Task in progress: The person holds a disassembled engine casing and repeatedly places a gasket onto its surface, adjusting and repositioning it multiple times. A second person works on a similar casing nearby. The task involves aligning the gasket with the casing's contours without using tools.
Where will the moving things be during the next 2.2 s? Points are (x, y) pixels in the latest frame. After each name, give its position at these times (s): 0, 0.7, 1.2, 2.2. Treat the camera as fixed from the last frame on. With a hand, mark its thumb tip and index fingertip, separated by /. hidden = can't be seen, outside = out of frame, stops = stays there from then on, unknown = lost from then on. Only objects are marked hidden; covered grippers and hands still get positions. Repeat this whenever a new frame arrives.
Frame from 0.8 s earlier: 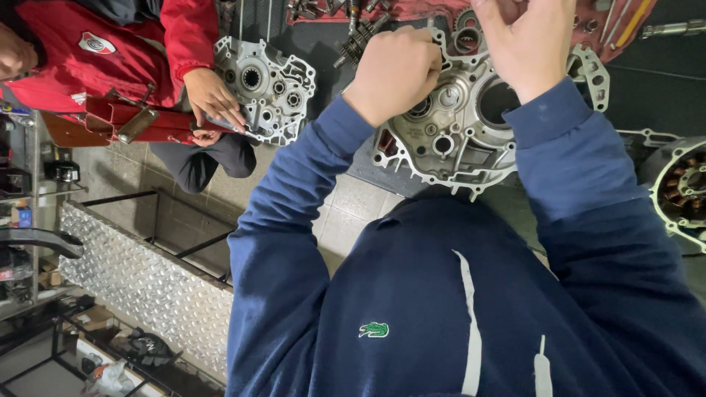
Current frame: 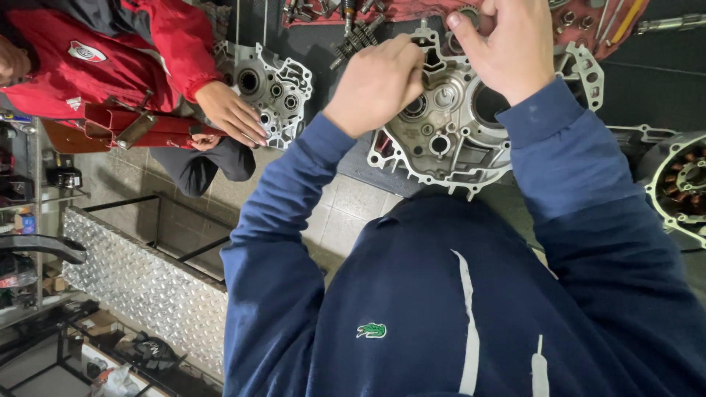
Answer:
left hand: (419, 73)/(411, 65) (385, 120)/(367, 115) (392, 120)/(375, 112) (408, 89)/(400, 76)
right hand: (462, 23)/(487, 24) (428, 81)/(439, 72) (431, 82)/(445, 71) (439, 73)/(451, 67)

